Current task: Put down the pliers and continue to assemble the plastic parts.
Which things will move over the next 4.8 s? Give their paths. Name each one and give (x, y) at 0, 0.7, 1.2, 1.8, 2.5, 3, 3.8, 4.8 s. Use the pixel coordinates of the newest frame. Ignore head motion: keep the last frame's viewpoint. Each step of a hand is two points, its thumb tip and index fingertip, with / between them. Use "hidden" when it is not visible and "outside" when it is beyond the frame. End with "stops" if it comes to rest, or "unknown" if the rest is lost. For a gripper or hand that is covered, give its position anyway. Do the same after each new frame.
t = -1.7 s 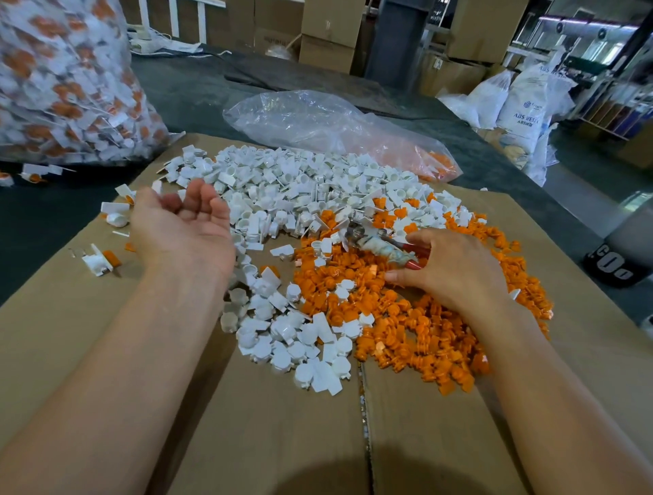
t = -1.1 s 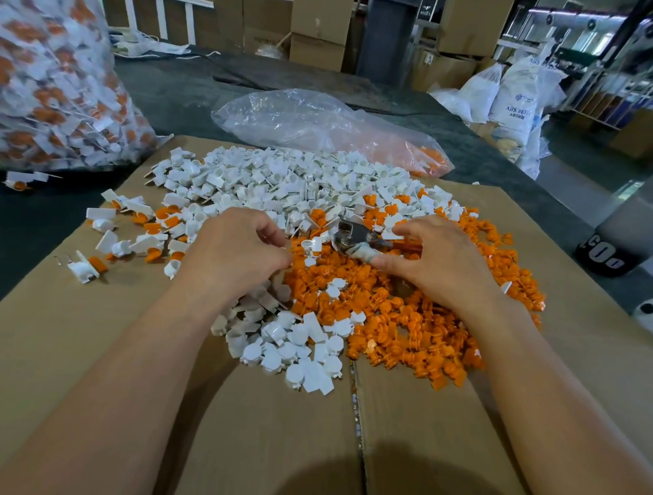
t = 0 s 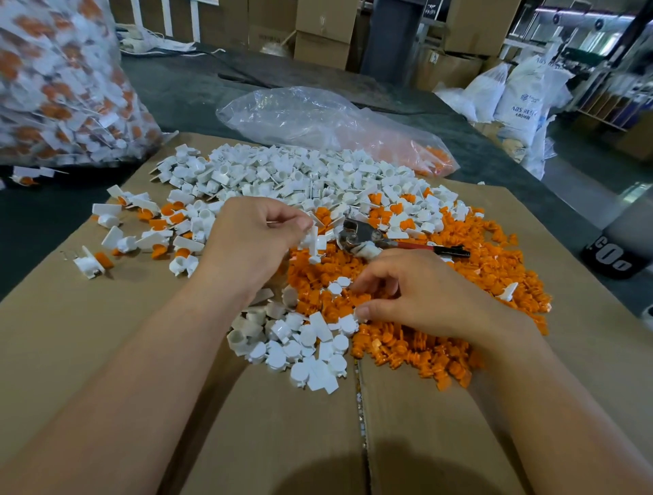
white plastic part: (311, 234) (333, 253) (342, 246) (345, 240) (348, 234) (354, 239) (338, 228) (338, 230)
orange plastic part: hidden (345, 258) (359, 242) (361, 234) (361, 239) (362, 243) (351, 240) (352, 241)
left hand: (309, 213)/(318, 214) (339, 237)/(344, 232) (351, 220)/(363, 244) (346, 236)/(356, 226) (356, 254)/(358, 223) (366, 256)/(367, 224) (349, 242)/(352, 236) (349, 245)/(346, 241)
right hand: (345, 313)/(341, 286) (329, 263)/(336, 248) (336, 248)/(354, 244) (364, 229)/(368, 228) (358, 238)/(361, 253) (359, 242)/(368, 266) (342, 252)/(347, 204) (339, 258)/(350, 216)

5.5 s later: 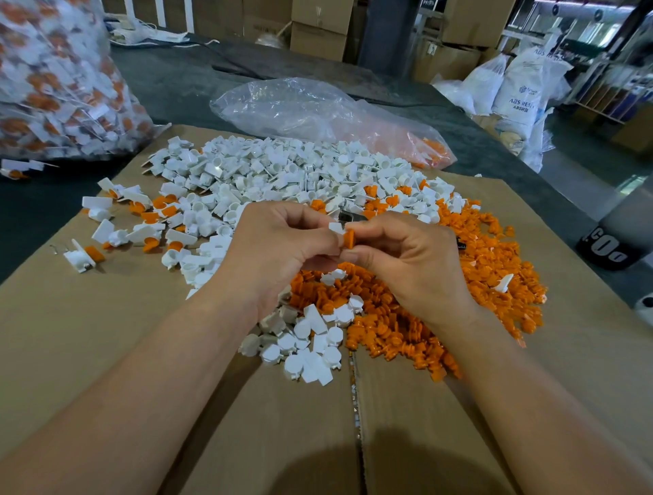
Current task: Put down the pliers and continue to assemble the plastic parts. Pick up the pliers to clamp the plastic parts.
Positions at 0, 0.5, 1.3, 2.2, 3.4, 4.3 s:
pliers with taped red handles: (352, 217) (352, 217) (352, 217) (352, 217) (352, 217) (383, 248)
orange plastic part: (349, 239) (350, 241) (352, 240) (346, 235) (350, 240) (339, 228)
left hand: (344, 246)/(348, 243) (345, 249)/(347, 242) (348, 245)/(346, 242) (346, 242)/(337, 240) (345, 247)/(339, 246) (338, 234)/(328, 231)
right hand: (341, 248)/(340, 215) (340, 250)/(340, 225) (343, 248)/(347, 203) (339, 248)/(343, 197) (343, 245)/(349, 205) (387, 279)/(400, 223)

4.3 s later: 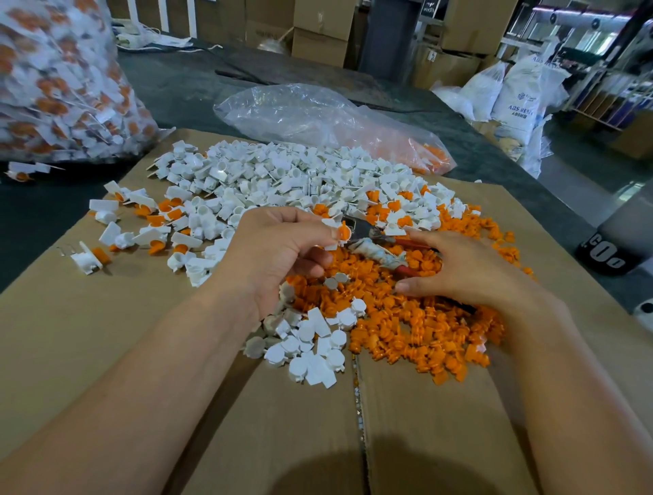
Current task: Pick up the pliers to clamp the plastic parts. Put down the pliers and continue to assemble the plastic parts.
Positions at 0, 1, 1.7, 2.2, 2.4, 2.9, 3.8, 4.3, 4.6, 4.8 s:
pliers with taped red handles: (386, 252) (396, 206) (368, 223) (366, 231) (364, 231) (360, 233) (384, 220) (386, 237) stops
white plastic part: (332, 227) (307, 200) (305, 194) (302, 201) (300, 202) (298, 205) (255, 182) hidden hidden hidden
orange plastic part: (343, 233) (321, 199) (318, 192) (315, 199) (313, 200) (310, 203) (243, 173) hidden hidden hidden
left hand: (342, 238)/(333, 236) (321, 203)/(315, 202) (320, 201)/(317, 197) (314, 205)/(317, 207) (312, 206)/(315, 206) (310, 210)/(311, 210) (249, 177)/(260, 184) (139, 183)/(159, 181) (257, 190)/(251, 188) (265, 244)/(267, 235)
right hand: (390, 283)/(401, 227) (392, 229)/(400, 204) (363, 245)/(380, 236) (360, 253)/(378, 254) (362, 256)/(376, 254) (360, 256)/(369, 252) (370, 244)/(398, 217) (373, 259)/(403, 221) (372, 266)/(401, 222) (376, 242)/(401, 216)

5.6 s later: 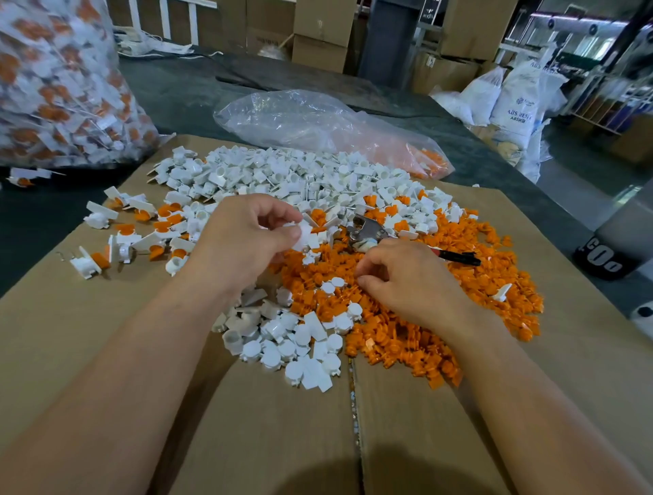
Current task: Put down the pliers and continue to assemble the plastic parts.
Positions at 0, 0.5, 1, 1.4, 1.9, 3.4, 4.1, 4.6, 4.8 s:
white plastic part: (303, 234) (328, 242) (335, 248) (341, 243) (348, 244) (350, 245) (353, 247) (337, 236) (334, 236)
orange plastic part: hidden (358, 242) (348, 250) (355, 244) (361, 246) (362, 247) (362, 249) (350, 244) (347, 245)
left hand: (299, 229)/(305, 219) (324, 251)/(332, 234) (343, 266)/(346, 239) (348, 250)/(347, 238) (352, 263)/(357, 242) (351, 256)/(367, 244) (357, 253)/(379, 242) (343, 239)/(361, 249) (340, 243)/(346, 238)
right hand: (352, 271)/(347, 272) (358, 241)/(363, 236) (340, 253)/(343, 248) (347, 246)/(349, 244) (355, 245)/(360, 245) (354, 249)/(359, 247) (353, 250)/(361, 253) (337, 250)/(345, 226) (338, 253)/(341, 215)

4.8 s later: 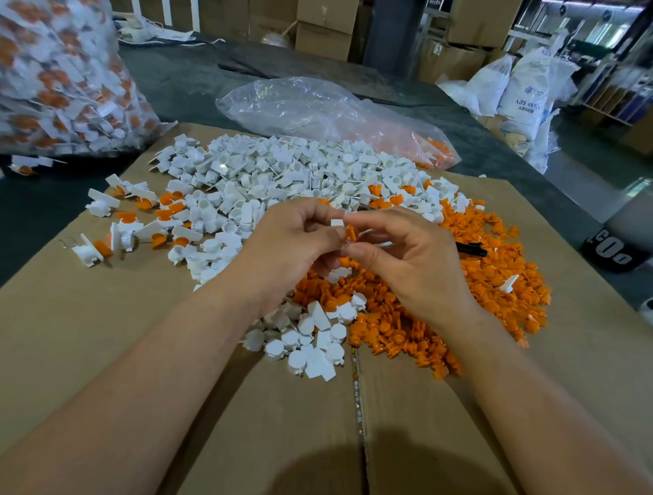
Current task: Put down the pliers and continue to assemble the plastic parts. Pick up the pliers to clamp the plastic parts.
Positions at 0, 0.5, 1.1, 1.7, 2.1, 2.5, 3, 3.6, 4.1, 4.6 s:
pliers with taped red handles: (467, 248) (467, 248) (467, 248) (467, 248) (467, 248) (467, 248) (467, 248) (467, 248) (467, 248) (391, 244)
orange plastic part: (351, 234) (351, 240) (352, 240) (352, 243) (351, 243) (352, 243) (351, 243) (353, 245) (353, 247) (348, 233)
left hand: (344, 232)/(350, 227) (345, 251)/(343, 246) (346, 251)/(344, 245) (351, 251)/(347, 242) (348, 250)/(343, 243) (349, 250)/(345, 241) (349, 251)/(346, 242) (349, 254)/(347, 247) (345, 256)/(345, 251) (345, 240)/(339, 236)
right hand: (342, 242)/(345, 202) (346, 249)/(346, 210) (343, 257)/(351, 212) (343, 257)/(340, 212) (341, 257)/(339, 213) (341, 257)/(342, 210) (339, 256)/(340, 221) (341, 253)/(346, 209) (343, 256)/(350, 209) (391, 231)/(408, 196)

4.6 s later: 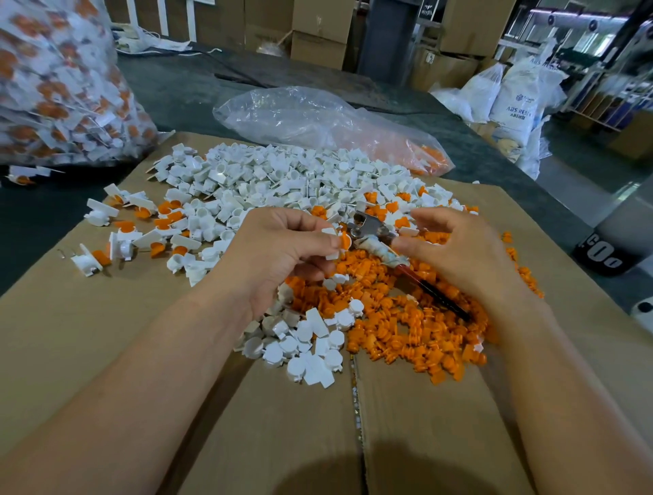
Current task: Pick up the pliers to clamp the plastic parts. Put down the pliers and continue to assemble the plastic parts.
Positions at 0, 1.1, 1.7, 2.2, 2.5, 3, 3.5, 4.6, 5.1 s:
pliers with taped red handles: (388, 251) (403, 197) (369, 227) (367, 233) (363, 235) (356, 236) (375, 229) (382, 255) (382, 255)
white plastic part: (331, 234) (310, 204) (304, 199) (301, 203) (298, 206) (295, 209) (234, 174) hidden hidden
orange plastic part: (345, 241) (324, 202) (320, 196) (316, 202) (311, 205) (307, 209) (217, 169) hidden hidden
left hand: (342, 247)/(336, 244) (322, 208)/(321, 206) (320, 203)/(318, 200) (314, 207)/(315, 206) (311, 210)/(312, 208) (309, 214)/(310, 211) (238, 170)/(239, 171) (269, 238)/(278, 226) (273, 239)/(282, 230)
right hand: (387, 238)/(403, 203) (404, 222)/(408, 208) (365, 246)/(371, 212) (363, 259)/(374, 251) (363, 260)/(375, 255) (357, 262)/(369, 250) (362, 251)/(389, 217) (395, 231)/(398, 222) (379, 230)/(377, 227)

